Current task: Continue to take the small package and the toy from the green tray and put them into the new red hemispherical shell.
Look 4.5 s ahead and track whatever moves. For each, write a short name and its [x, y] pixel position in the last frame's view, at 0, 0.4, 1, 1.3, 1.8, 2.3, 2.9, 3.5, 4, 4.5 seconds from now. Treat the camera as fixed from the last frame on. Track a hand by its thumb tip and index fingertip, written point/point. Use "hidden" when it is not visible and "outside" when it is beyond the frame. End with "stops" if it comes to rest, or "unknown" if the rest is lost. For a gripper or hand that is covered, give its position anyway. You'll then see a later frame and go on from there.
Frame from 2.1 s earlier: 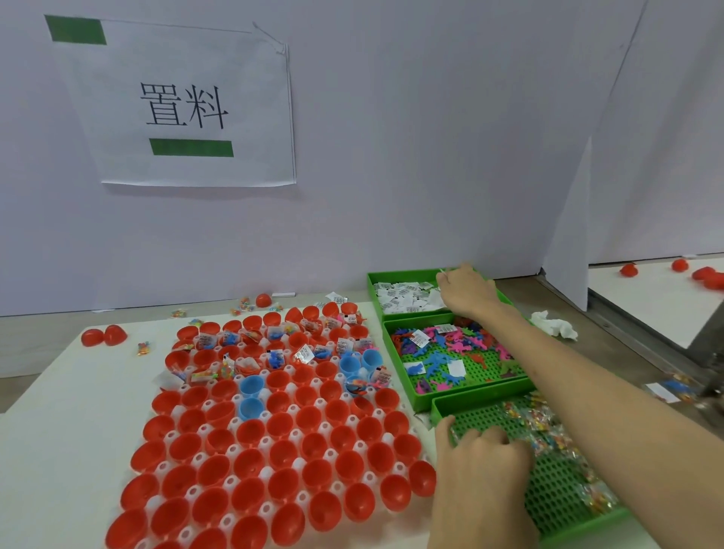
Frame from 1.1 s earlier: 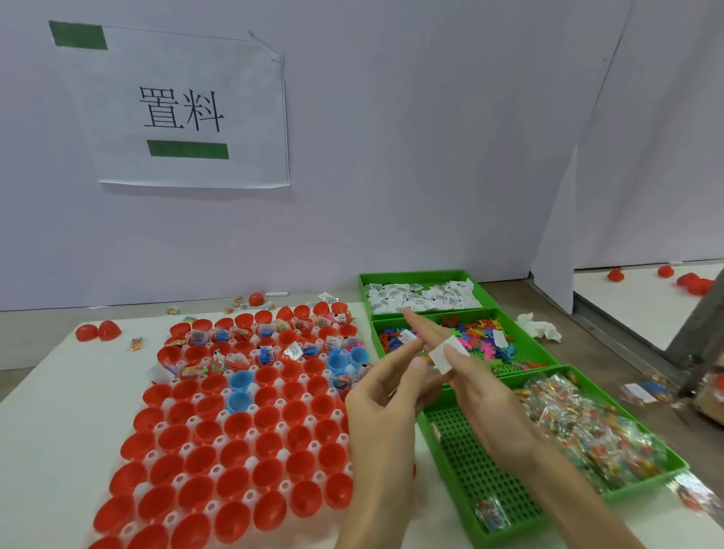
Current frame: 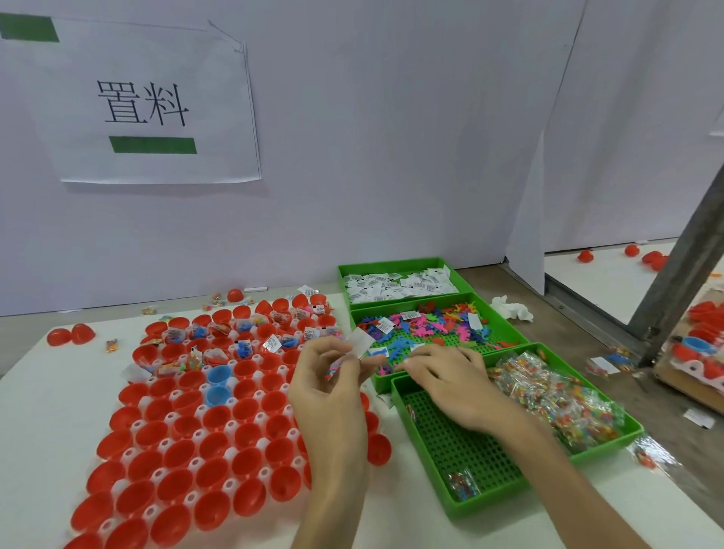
small white paper slip: [360, 341] [368, 344] [376, 343] [377, 344] [377, 350] [377, 352] stops
left hand: [354, 356]/[357, 347] [358, 351]/[365, 329] [367, 348]/[368, 332] [368, 349]/[368, 333] [367, 357]/[372, 339] [365, 359]/[372, 339] [370, 363]/[375, 341] [380, 359]/[383, 337] [381, 358]/[373, 341] [378, 360]/[374, 345]
right hand: [406, 354]/[392, 368] [414, 350]/[400, 366] [453, 316]/[422, 316] [466, 316]/[435, 310] [417, 345]/[413, 369] [435, 328]/[425, 340] [419, 343]/[409, 352] [430, 320]/[406, 327] [404, 336]/[383, 336] [415, 333]/[419, 318]

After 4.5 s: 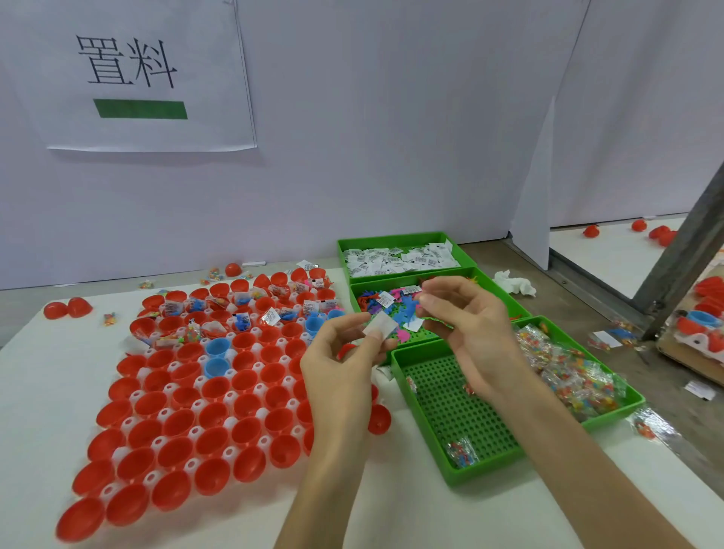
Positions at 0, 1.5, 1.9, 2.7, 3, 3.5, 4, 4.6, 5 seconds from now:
small blue plastic toy: [420, 308] [398, 323] [404, 325] hidden hidden hidden hidden [119, 385] [119, 385]
left hand: [378, 331]/[373, 315] [390, 325]/[394, 314] [395, 325]/[403, 314] unknown
right hand: [416, 304]/[421, 288] [403, 323]/[390, 296] [407, 334]/[394, 317] unknown

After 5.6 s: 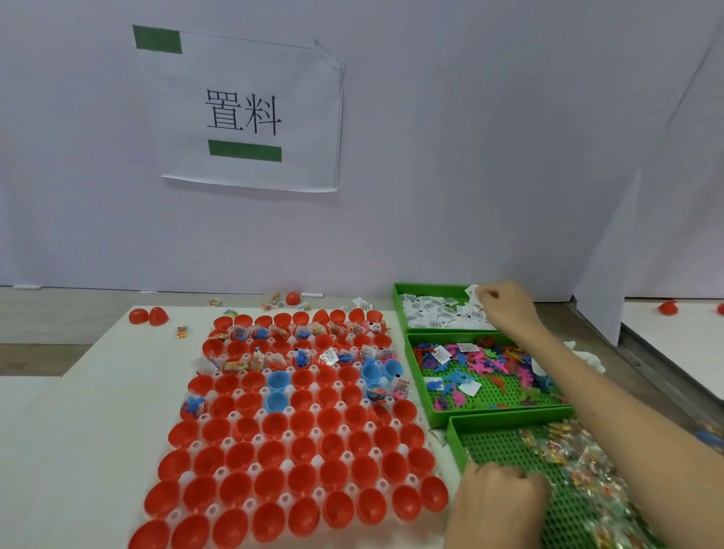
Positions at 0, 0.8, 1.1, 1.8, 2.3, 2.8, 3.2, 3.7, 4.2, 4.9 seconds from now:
small white paper slip: hidden [517, 356] [495, 375] [456, 401] [466, 284] [450, 306] [380, 482] outside outside outside

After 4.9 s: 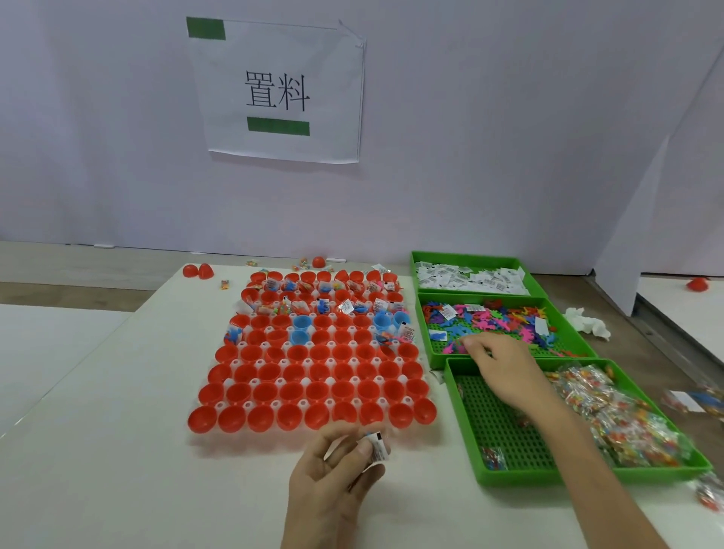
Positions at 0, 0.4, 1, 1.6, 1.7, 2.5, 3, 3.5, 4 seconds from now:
small white paper slip: [377, 446] [374, 453] [361, 446] [337, 442] [334, 441] [335, 433] [336, 436] [336, 444] [331, 440]
small pink plastic toy: hidden hidden [424, 319] [345, 448] [343, 448] [340, 436] [346, 420] [345, 448] [337, 444]
left hand: [372, 459]/[362, 438] [369, 466]/[360, 444] [355, 458]/[350, 443] [350, 452]/[337, 429] [343, 453]/[336, 431] [338, 445]/[336, 430] [345, 455]/[330, 434] [352, 465]/[331, 435] [342, 456]/[333, 438]
right hand: [464, 337]/[462, 352] [462, 340]/[454, 350] [445, 324]/[432, 317] [351, 437]/[338, 431] [351, 434]/[336, 431] [334, 425]/[330, 402] [347, 415]/[345, 408] [344, 439]/[337, 428] [335, 438]/[335, 425]

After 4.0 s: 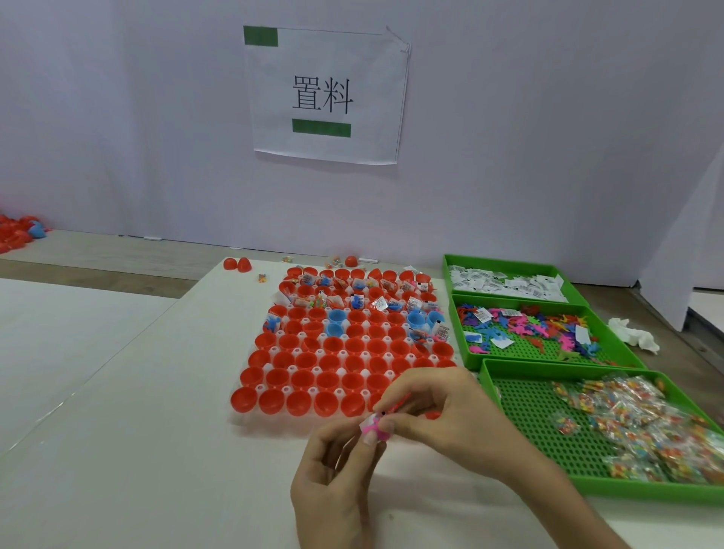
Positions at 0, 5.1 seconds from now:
small white paper slip: [371, 424] [300, 320]
small pink plastic toy: [377, 429] [296, 325]
left hand: [381, 441]/[373, 423] [369, 456]/[373, 471]
right hand: [375, 423]/[375, 411] [433, 390]/[430, 402]

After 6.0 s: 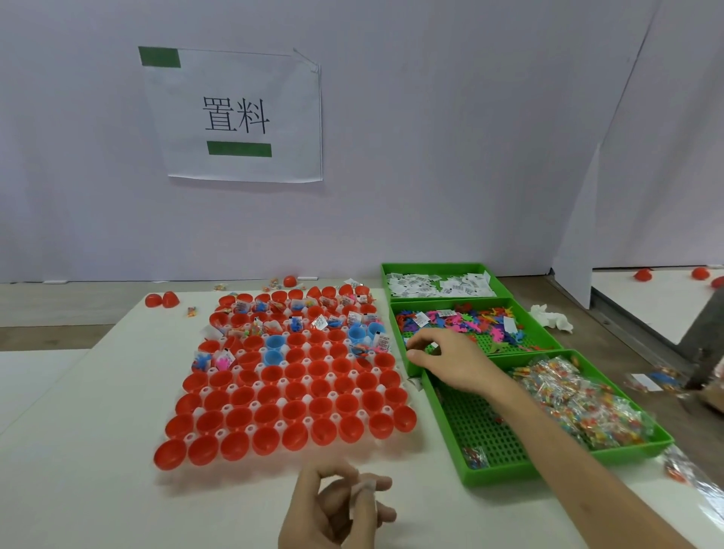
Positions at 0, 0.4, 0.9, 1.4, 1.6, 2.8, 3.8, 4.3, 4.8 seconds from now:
small white paper slip: [362, 490] [375, 501] [350, 476] [351, 483] [353, 479] [361, 479] [347, 467] [337, 486] hidden
small pink plastic toy: hidden [416, 346] [376, 452] [353, 476] [353, 481] [360, 485] [341, 476] [342, 481] [334, 468]
small clear packet of colorful pieces: hidden [438, 393] [438, 393] [438, 393] [439, 391] [394, 391] [355, 463] hidden hidden
left hand: [361, 498]/[358, 494] [361, 492]/[399, 501] [352, 478]/[374, 453] [365, 487]/[362, 446] [367, 490]/[361, 443] [372, 497]/[372, 458] [364, 487]/[329, 458] [373, 487]/[340, 465] [356, 476]/[349, 483]
right hand: [404, 349]/[401, 347] [411, 340]/[409, 350] [371, 438]/[364, 426] [393, 362]/[402, 369] [435, 389]/[430, 386] [389, 380]/[385, 374] [344, 455]/[335, 451] [341, 472]/[332, 461] [332, 461]/[328, 450]

